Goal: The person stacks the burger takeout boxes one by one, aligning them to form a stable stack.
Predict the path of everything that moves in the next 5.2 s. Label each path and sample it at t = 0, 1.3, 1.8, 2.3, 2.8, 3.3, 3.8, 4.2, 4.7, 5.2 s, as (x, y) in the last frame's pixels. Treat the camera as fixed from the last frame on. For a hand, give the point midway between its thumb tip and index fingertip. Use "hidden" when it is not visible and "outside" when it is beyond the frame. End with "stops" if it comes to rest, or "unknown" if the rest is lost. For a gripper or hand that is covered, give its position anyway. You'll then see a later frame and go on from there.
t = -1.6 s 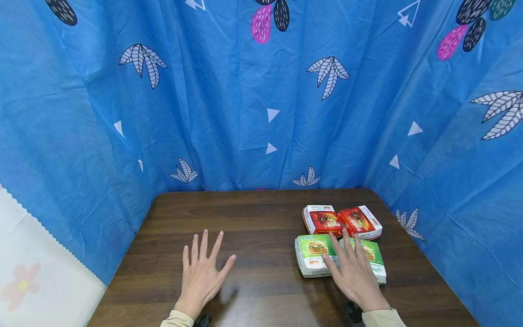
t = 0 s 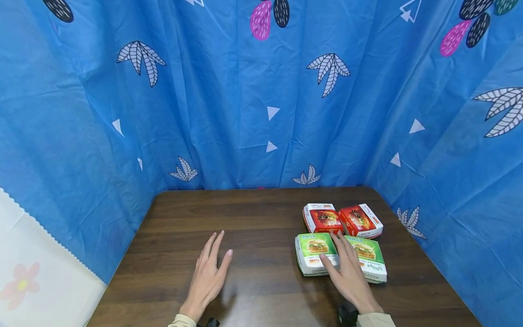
left hand: (224, 243) (227, 252) (232, 257) (234, 256) (236, 258) stops
right hand: (327, 245) (323, 255) (322, 258) (322, 260) (321, 261) (319, 262) (320, 263) stops

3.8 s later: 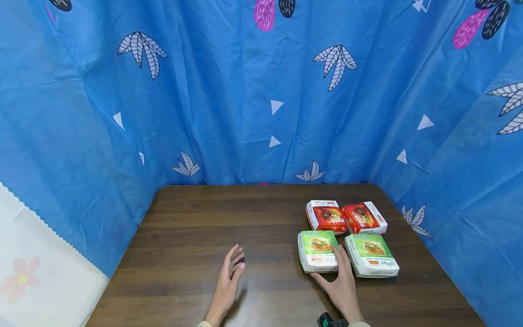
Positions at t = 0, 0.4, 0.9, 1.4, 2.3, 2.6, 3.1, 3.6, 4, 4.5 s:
green and white burger box: (320, 251) (319, 250) (320, 250) (319, 252) (311, 252) (304, 252) (295, 254) (288, 256) (283, 257) (280, 258)
right hand: (323, 261) (324, 262) (325, 262) (324, 264) (316, 265) (309, 264) (300, 265) (292, 268) (286, 269) (283, 269)

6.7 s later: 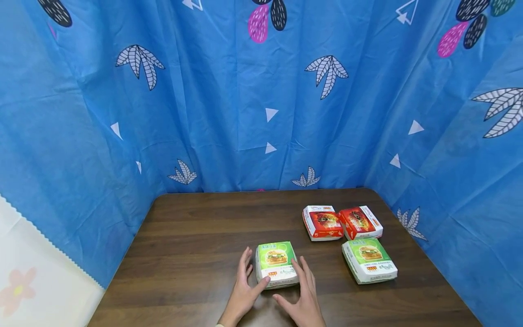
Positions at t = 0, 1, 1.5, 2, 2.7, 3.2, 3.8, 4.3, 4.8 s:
right hand: (282, 279) (305, 268) (320, 265) (336, 263) (355, 263) (373, 265) (387, 269) unknown

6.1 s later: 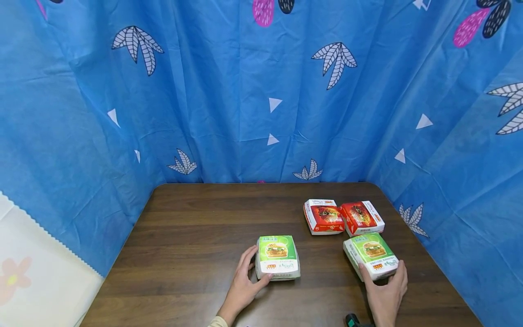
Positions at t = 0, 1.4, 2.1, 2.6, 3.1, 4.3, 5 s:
green and white burger box: (371, 256) (347, 246) (321, 243) (303, 245) (297, 244) (285, 246) (281, 243)
right hand: (387, 266) (361, 254) (335, 250) (317, 250) (310, 249) (296, 252) (293, 253)

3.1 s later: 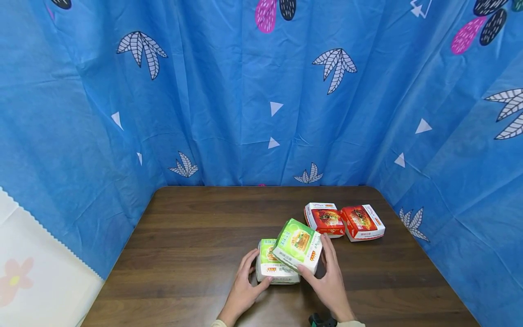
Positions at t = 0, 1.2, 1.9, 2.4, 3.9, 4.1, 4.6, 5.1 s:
green and white burger box: (298, 247) (285, 248) (282, 245) stops
left hand: (266, 266) (265, 266) (264, 263) (264, 263) (261, 261) (261, 259) (262, 254) (265, 252)
right hand: (311, 252) (297, 254) (293, 256) (293, 261) (324, 238) (329, 236) (334, 233) (332, 231)

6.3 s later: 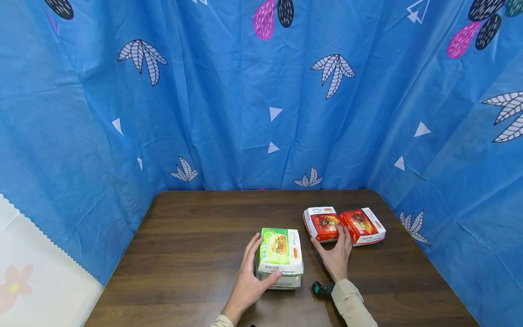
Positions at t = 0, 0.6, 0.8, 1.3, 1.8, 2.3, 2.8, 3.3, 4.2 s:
red and white burger box: (323, 224) (323, 225) (323, 225) (323, 227) (323, 229) (321, 222) (317, 215) (312, 215) (292, 231)
right hand: (326, 234) (326, 234) (327, 235) (329, 236) (331, 238) (332, 233) (330, 226) (327, 225) (312, 236)

